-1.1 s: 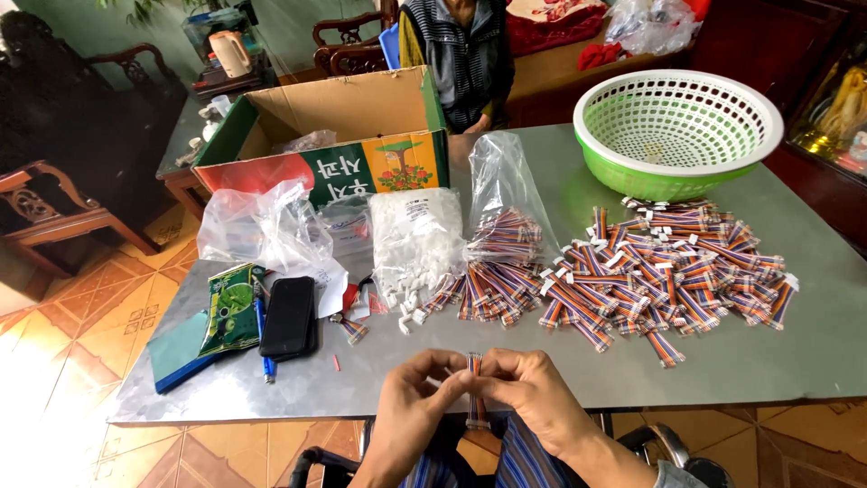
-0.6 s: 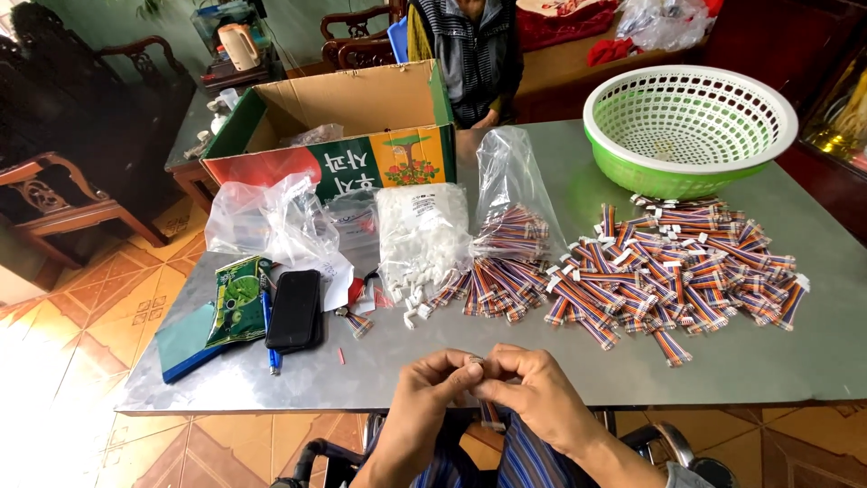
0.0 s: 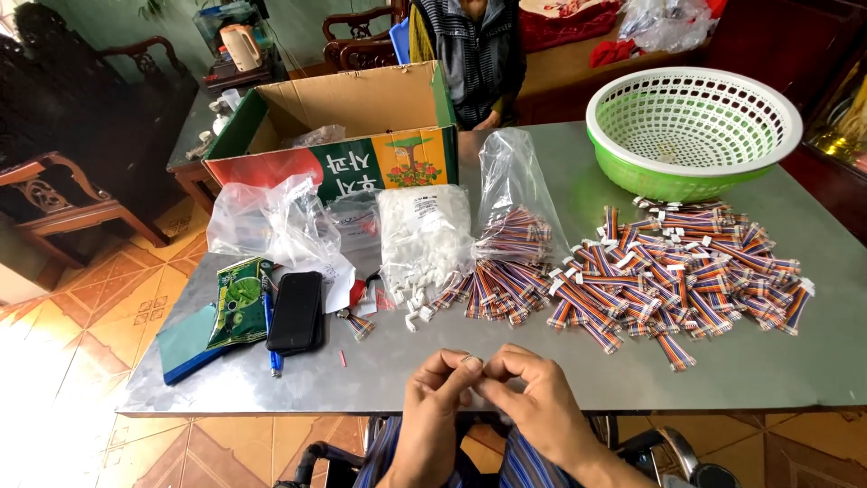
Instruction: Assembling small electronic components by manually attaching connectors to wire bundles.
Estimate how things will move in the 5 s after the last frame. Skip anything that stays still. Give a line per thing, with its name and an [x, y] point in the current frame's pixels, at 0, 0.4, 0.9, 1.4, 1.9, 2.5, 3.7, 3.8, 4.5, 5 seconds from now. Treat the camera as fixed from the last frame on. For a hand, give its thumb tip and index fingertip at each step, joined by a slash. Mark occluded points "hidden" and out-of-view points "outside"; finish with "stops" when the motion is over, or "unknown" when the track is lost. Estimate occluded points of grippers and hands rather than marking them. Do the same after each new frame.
multicolored ribbon wire bundle: [482, 384] [478, 374] [492, 356] [499, 358] [494, 365] [500, 369] stops
small white plastic connector: [412, 323] [412, 323] [434, 335] [458, 349] [475, 357] [481, 366] stops
left hand: [476, 364]/[471, 377] [472, 353]/[464, 374] [411, 326]/[414, 325] [464, 355]/[459, 339] [467, 354]/[476, 344] [473, 361]/[482, 354] [476, 370]/[482, 363] stops
right hand: [474, 377]/[487, 397] [470, 366]/[465, 379] [490, 359]/[490, 371] [493, 356]/[492, 375] [491, 365]/[491, 379] [492, 370]/[505, 392] [489, 371]/[496, 389] [488, 373]/[496, 392] [481, 384]/[488, 398] [483, 379]/[486, 392]

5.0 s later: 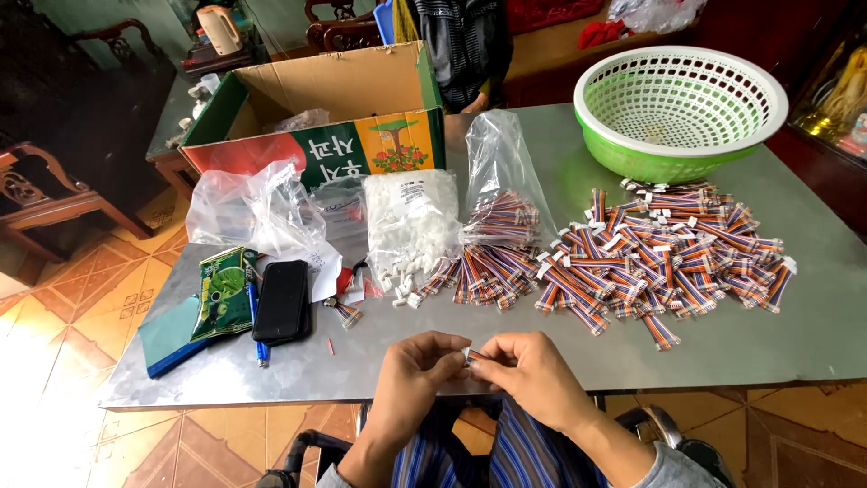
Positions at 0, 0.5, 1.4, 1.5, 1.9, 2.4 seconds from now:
left hand: [462, 356]/[468, 348] [460, 342]/[464, 357] stops
right hand: [471, 364]/[474, 377] [466, 360]/[470, 373] [467, 348]/[473, 366] stops

